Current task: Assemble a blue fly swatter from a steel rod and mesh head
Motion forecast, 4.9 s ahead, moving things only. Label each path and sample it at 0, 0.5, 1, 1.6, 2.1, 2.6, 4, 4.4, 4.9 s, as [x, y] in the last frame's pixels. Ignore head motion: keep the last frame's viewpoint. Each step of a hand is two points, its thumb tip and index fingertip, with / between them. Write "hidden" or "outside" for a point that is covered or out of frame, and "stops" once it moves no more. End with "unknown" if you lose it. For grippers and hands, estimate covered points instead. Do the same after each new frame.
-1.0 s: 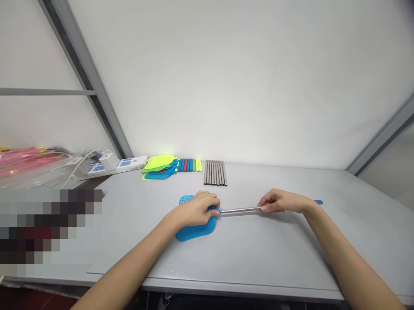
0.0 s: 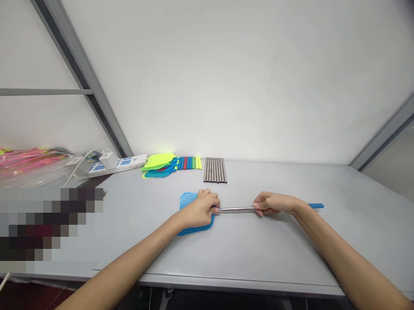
blue mesh swatter head: [195, 214] [192, 208] [193, 206] [192, 204] [189, 202] [191, 208] stops
left hand: [216, 209]/[214, 215] [215, 209]/[213, 215] [218, 207]/[214, 213] [224, 209]/[215, 211] [221, 204]/[212, 206] [222, 207]/[212, 211] [222, 210]/[216, 216] [224, 211]/[217, 217] [226, 213]/[217, 219]
right hand: [254, 209]/[264, 217] [253, 211]/[264, 215] [251, 207]/[258, 219] [255, 212]/[252, 215] [259, 206]/[255, 207] [263, 209]/[265, 214] [258, 207]/[266, 217] [257, 209]/[265, 218] [255, 211]/[263, 219]

